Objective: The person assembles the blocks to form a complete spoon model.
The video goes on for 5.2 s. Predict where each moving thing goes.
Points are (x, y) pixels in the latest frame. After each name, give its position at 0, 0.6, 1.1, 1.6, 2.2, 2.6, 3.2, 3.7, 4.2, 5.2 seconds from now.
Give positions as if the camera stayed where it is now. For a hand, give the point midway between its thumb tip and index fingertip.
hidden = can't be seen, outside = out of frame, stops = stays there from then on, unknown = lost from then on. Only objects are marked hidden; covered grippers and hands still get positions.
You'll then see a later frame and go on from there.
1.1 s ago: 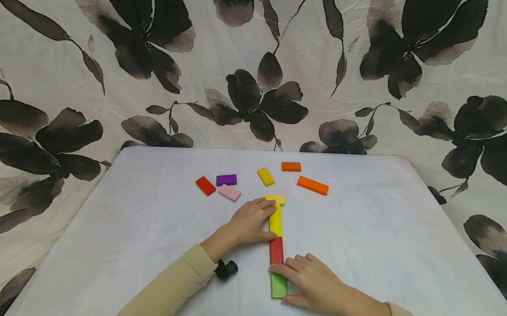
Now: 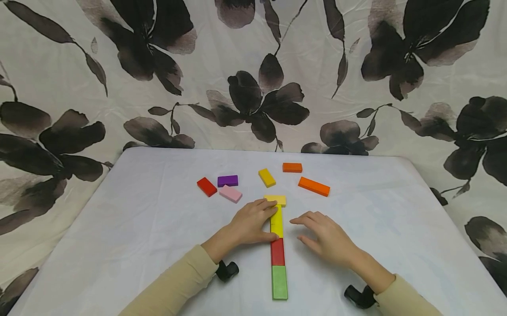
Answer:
long orange block: (314, 186) (314, 186) (314, 186) (314, 186) (313, 185) (302, 182) (284, 183) (276, 189) stops
right hand: (287, 229) (301, 196) (311, 185) (311, 187) (311, 186) (301, 183) (283, 184) (274, 188) stops

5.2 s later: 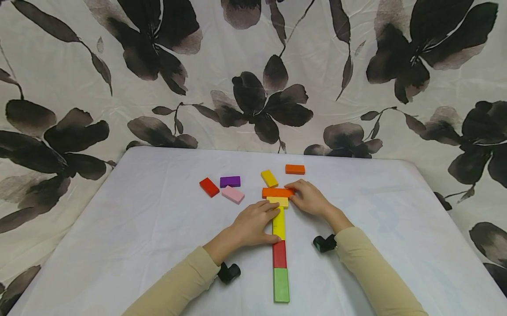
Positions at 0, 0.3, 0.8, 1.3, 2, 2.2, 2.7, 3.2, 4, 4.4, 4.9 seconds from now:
right hand: (279, 192) (279, 192) (279, 192) (283, 182) (292, 169) (292, 168) (288, 168) (287, 169) (287, 171) (284, 171) (282, 174)

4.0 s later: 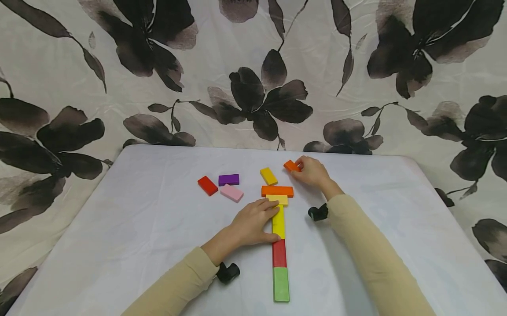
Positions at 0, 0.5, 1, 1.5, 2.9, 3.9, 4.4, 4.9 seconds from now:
short orange block: (292, 168) (291, 171) (290, 174) stops

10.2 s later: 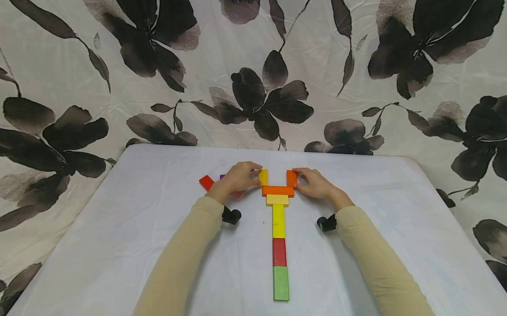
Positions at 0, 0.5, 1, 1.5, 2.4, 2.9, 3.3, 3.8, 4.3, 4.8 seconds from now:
pink block: (236, 195) (236, 195) (236, 195) (233, 192) (237, 193) (246, 187) (258, 184) (270, 179) (278, 179) (279, 180)
left hand: (255, 175) (246, 175) (231, 185) (227, 191) (229, 193) (238, 187) (250, 184) (263, 178) (270, 178) (271, 179)

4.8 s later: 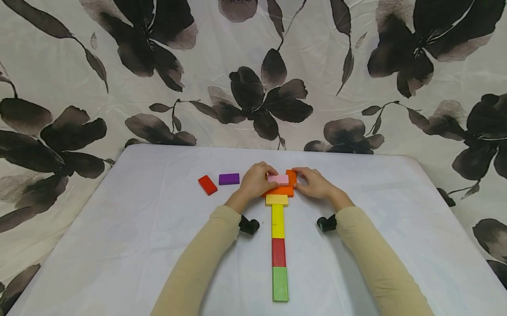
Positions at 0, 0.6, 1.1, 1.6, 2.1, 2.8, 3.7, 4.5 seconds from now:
left hand: (271, 179) (271, 179) (270, 180) (270, 180) (270, 177) (243, 167) (223, 177) (225, 176)

